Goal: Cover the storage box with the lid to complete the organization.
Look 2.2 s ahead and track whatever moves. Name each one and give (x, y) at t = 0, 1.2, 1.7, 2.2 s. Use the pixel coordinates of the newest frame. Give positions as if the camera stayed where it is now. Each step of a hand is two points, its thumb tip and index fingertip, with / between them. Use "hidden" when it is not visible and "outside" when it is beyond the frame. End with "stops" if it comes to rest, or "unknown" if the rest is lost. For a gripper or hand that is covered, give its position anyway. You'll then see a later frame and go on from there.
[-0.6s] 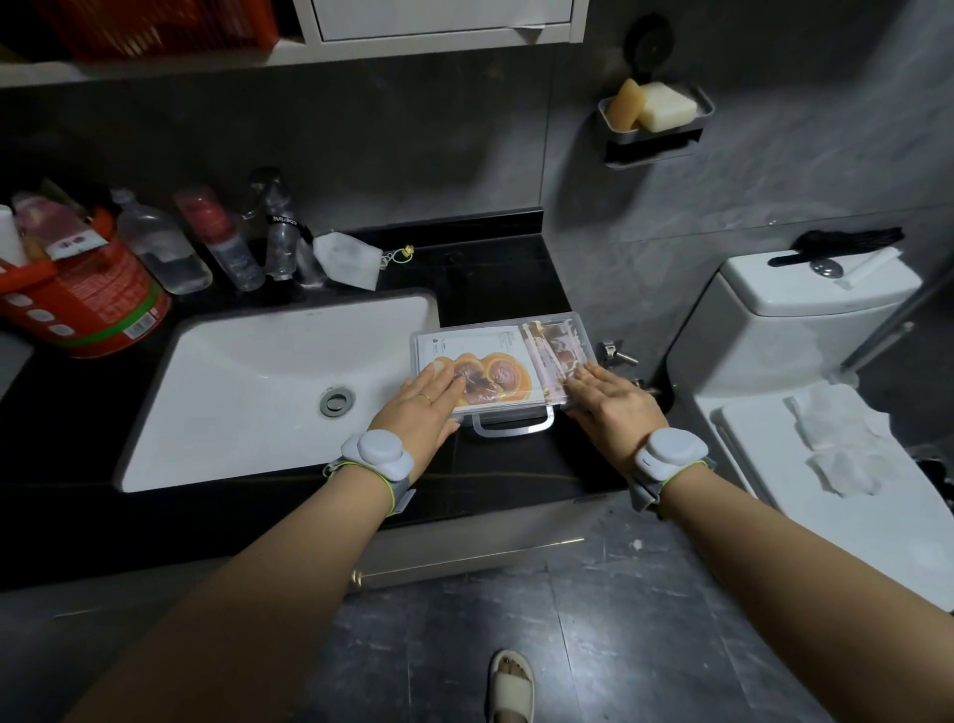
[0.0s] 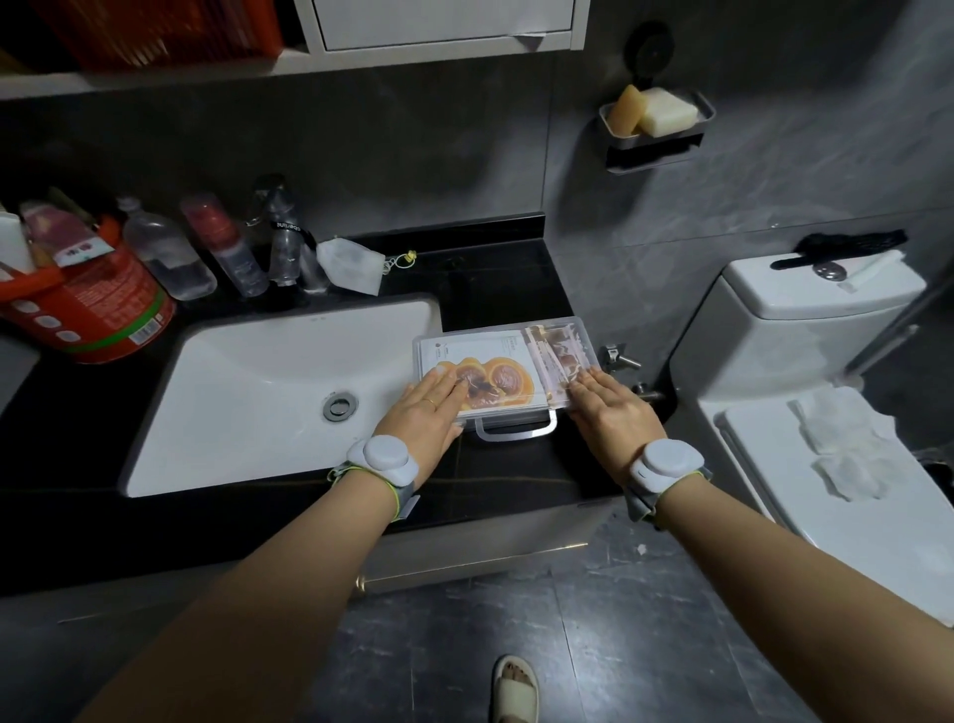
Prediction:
clear plastic storage box with handle: (507, 370) (493, 292) (487, 242) (485, 242)
left hand: (455, 423)/(460, 377) (424, 371)/(436, 315) (429, 311)/(432, 264) (434, 310)/(428, 263)
right hand: (581, 425)/(580, 391) (517, 355)/(530, 314) (506, 297)/(517, 265) (510, 299)/(515, 264)

